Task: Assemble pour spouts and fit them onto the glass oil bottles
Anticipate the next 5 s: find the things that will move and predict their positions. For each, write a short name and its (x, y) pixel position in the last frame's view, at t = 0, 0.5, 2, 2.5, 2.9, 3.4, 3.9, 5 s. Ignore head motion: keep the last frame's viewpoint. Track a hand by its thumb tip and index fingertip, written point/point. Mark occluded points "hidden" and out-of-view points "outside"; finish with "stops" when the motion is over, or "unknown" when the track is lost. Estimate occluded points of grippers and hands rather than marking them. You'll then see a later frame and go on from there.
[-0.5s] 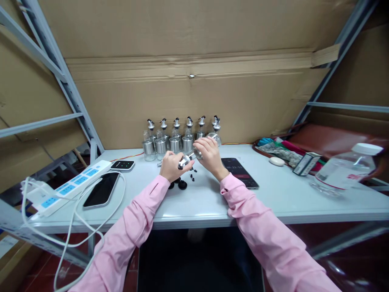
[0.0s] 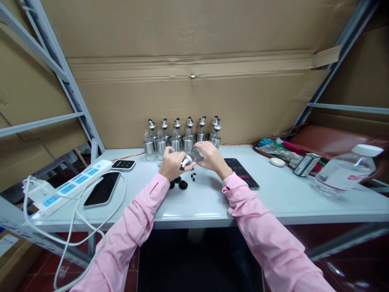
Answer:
glass oil bottle with steel sleeve: (197, 154) (196, 156) (202, 146) stops
silver and black pour spout: (185, 161) (184, 161) (169, 152) (163, 151) (168, 156) (174, 161) (173, 157) (174, 155)
left hand: (194, 161)/(184, 162) (192, 159)/(182, 159) (175, 149)/(171, 146) (170, 150)/(165, 152) (176, 156)/(172, 157) (180, 163)/(176, 160) (179, 158)/(176, 154) (180, 155)/(177, 150)
right hand: (195, 158)/(193, 148) (193, 162)/(192, 150) (205, 153)/(202, 148) (186, 162)/(182, 161) (182, 167)/(177, 167) (181, 174)/(179, 172) (186, 163)/(181, 162) (186, 173)/(185, 173)

